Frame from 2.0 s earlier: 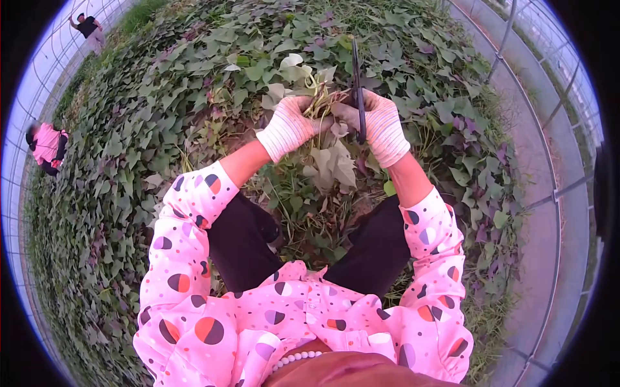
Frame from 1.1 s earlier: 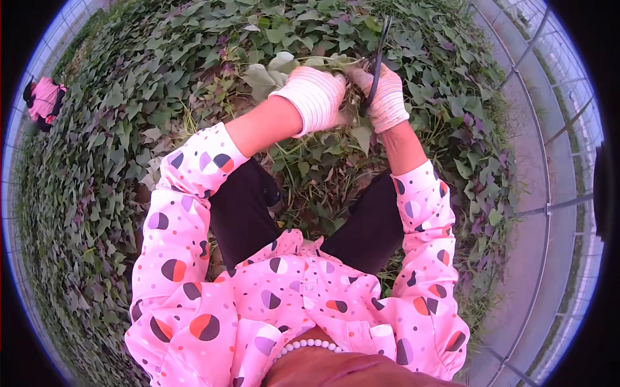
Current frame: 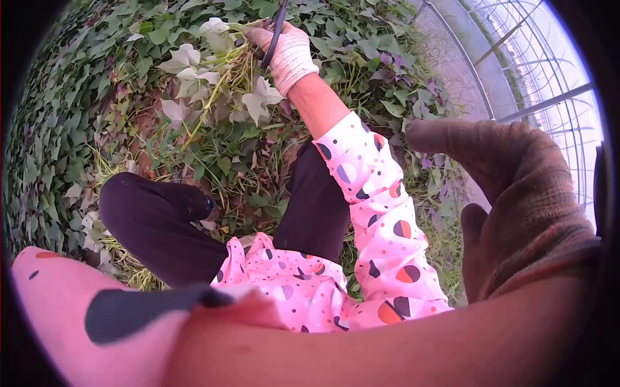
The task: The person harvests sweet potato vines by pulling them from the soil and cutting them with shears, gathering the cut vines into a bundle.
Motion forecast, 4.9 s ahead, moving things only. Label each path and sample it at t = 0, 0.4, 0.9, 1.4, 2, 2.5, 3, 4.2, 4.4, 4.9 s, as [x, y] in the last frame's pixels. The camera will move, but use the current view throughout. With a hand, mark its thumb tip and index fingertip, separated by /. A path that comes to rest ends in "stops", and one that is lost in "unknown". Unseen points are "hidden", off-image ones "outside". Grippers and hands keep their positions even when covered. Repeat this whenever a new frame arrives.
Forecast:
black shears: [277, 29] [310, 32] [286, 19] [330, 28] [435, 112] [370, 152] [379, 171] [388, 148] [388, 146] [386, 141]
bundle of sweet potato vines: [221, 70] [264, 65] [242, 85] [255, 80] [279, 102] [318, 133] [356, 140] [348, 119] [360, 115] [352, 122]
left hand: [315, 288]/[325, 260] [269, 94]/[260, 46] [251, 73]/[255, 55] [275, 65]/[284, 51] [304, 86]/[301, 72] [341, 141]/[341, 135] [377, 125]/[372, 120] [354, 120]/[352, 116] [366, 120]/[367, 115] [373, 123]/[372, 120]
right hand: [244, 29]/[253, 27] [284, 18]/[283, 20] [260, 31]/[262, 24] [303, 33]/[303, 29] [423, 113]/[419, 111] [370, 154]/[373, 152] [380, 170]/[380, 167] [391, 140]/[379, 146] [393, 135]/[377, 138] [381, 143]/[382, 135]

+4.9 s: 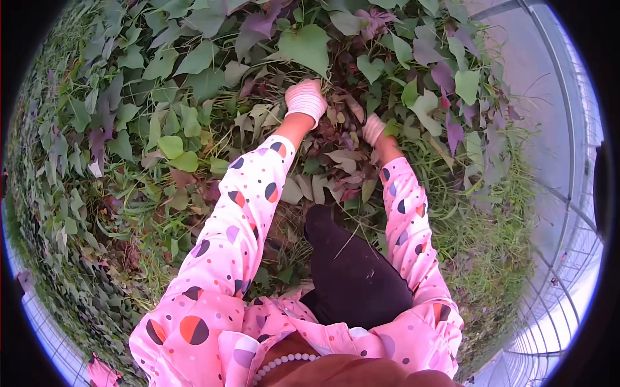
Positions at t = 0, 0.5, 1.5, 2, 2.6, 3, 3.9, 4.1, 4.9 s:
black shears: [355, 108] [390, 132] hidden hidden [375, 117] [279, 173] [405, 174] [414, 144] [389, 115]
bundle of sweet potato vines: [286, 121] [280, 117] [264, 180] [268, 175] [271, 177] [269, 184] [217, 195] [228, 192] [301, 127]
left hand: [318, 97]/[315, 91] [293, 117]/[284, 109] [277, 191]/[272, 176] [281, 186]/[277, 172] [283, 191]/[281, 177] [275, 191]/[270, 173] [181, 189]/[177, 174] [228, 190]/[221, 189] [337, 120]/[325, 110]
right hand: [347, 120]/[343, 101] [391, 120]/[375, 129] [370, 144]/[376, 148] [366, 139]/[371, 143] [389, 124]/[388, 122] [288, 191]/[293, 173] [407, 168]/[411, 167] [410, 137]/[411, 138] [389, 122]/[394, 121]

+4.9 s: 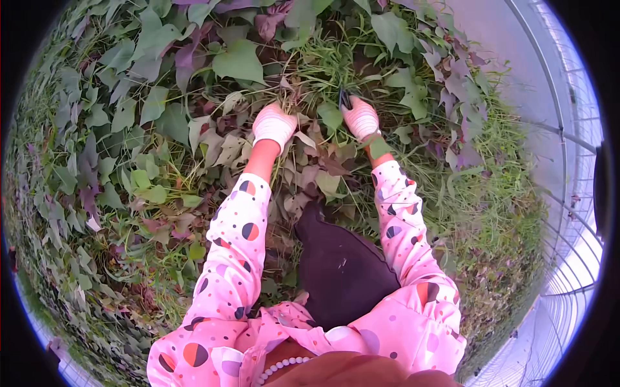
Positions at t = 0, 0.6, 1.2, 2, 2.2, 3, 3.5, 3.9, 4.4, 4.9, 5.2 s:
black shears: [345, 99] [423, 132] [435, 137] [443, 145] [416, 147] [424, 129] [420, 127] [417, 126] [414, 125] stops
left hand: [292, 119]/[280, 113] [285, 127]/[275, 122] [280, 132]/[273, 124] [273, 133]/[272, 132] stops
right hand: [346, 105]/[352, 103] [417, 124]/[411, 127] [442, 130]/[432, 132] [442, 139]/[443, 140] [418, 139]/[428, 142] [429, 123]/[436, 130] [422, 119]/[424, 130] [418, 120]/[420, 126] [408, 116]/[409, 121] [412, 118]/[414, 120] [410, 121]/[414, 122]

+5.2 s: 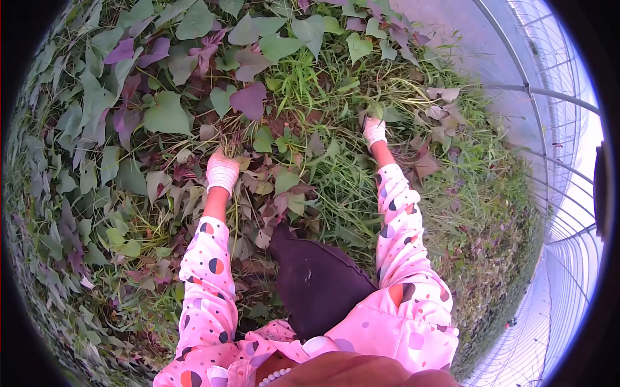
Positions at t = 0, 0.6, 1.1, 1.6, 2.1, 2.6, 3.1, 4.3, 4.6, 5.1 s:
black shears: [364, 122] [366, 118] [220, 243] [289, 153] [366, 118] [363, 110] [358, 114] [361, 88] [364, 79] [367, 80]
bundle of sweet potato vines: [221, 174] [221, 190] [218, 220] [202, 237] [209, 226] [213, 219] [212, 220] [242, 188] [245, 190] [248, 188]
left hand: [227, 161]/[227, 162] [236, 184]/[229, 176] [204, 244]/[199, 224] [173, 258]/[168, 246] [190, 240]/[182, 229] [207, 230]/[200, 221] [212, 230]/[206, 219] [227, 169]/[227, 159] [228, 177]/[224, 163] [228, 175]/[227, 163]
right hand: [364, 118]/[369, 117] [363, 130]/[369, 122] [236, 250]/[226, 232] [288, 156]/[285, 145] [366, 102]/[356, 114] [364, 97]/[350, 106] [355, 101]/[352, 108] [365, 79]/[338, 88] [380, 67]/[359, 64] [370, 73]/[363, 72]

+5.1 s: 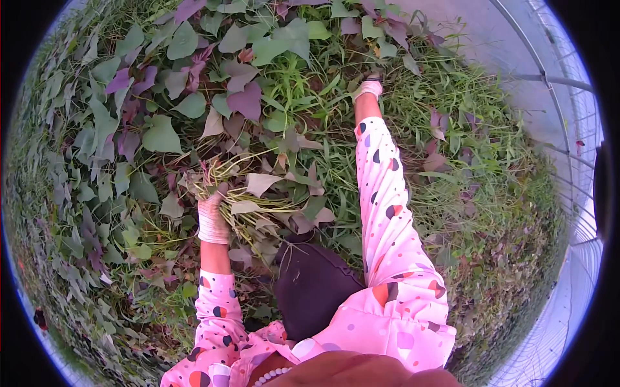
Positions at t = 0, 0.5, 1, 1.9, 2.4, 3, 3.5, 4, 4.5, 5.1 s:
black shears: [372, 79] [375, 78] [378, 76] outside outside [204, 385] [208, 372] [209, 363] [211, 361] [222, 377]
bundle of sweet potato vines: [242, 198] [243, 197] [237, 201] outside outside outside [193, 377] [193, 369] [195, 367] outside
left hand: [222, 186]/[223, 175] [219, 188]/[224, 179] [223, 196]/[218, 185] outside outside outside/[184, 386] [201, 385]/[187, 376] [200, 377]/[188, 370] [202, 374]/[193, 368] outside
right hand: [375, 72]/[367, 71] [388, 62]/[392, 64] [372, 71]/[379, 70] outside outside [193, 385]/[188, 383] [192, 371]/[190, 372] [194, 365]/[190, 360] [200, 364]/[196, 358] [213, 379]/[207, 376]

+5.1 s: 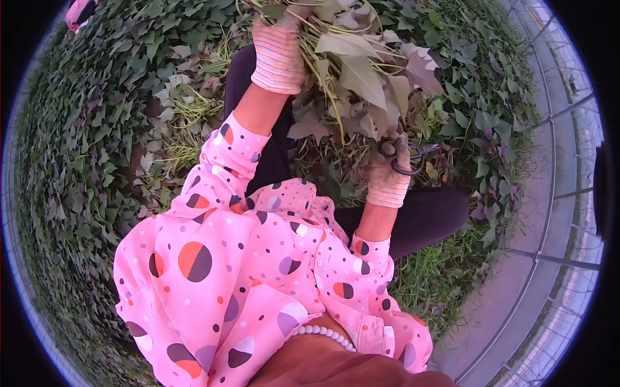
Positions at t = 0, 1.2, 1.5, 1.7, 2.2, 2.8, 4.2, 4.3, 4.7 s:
black shears: [403, 155] [476, 165] [462, 138] [473, 172] [466, 173] [446, 171] [457, 155] stops
left hand: [298, 13]/[305, 8] [294, 79]/[286, 74] [421, 79]/[421, 77] [440, 130]/[444, 124] [418, 160]/[423, 156] [439, 120]/[442, 117] [459, 130]/[457, 128] [460, 132]/[457, 129] [458, 127]/[457, 121]
right hand: [405, 143]/[402, 134] [468, 159]/[468, 160] [462, 137]/[461, 142] [471, 167]/[469, 172] [460, 167]/[458, 168] [443, 166]/[442, 167] [463, 146]/[451, 146] [463, 145]/[451, 146] [458, 147]/[453, 151]

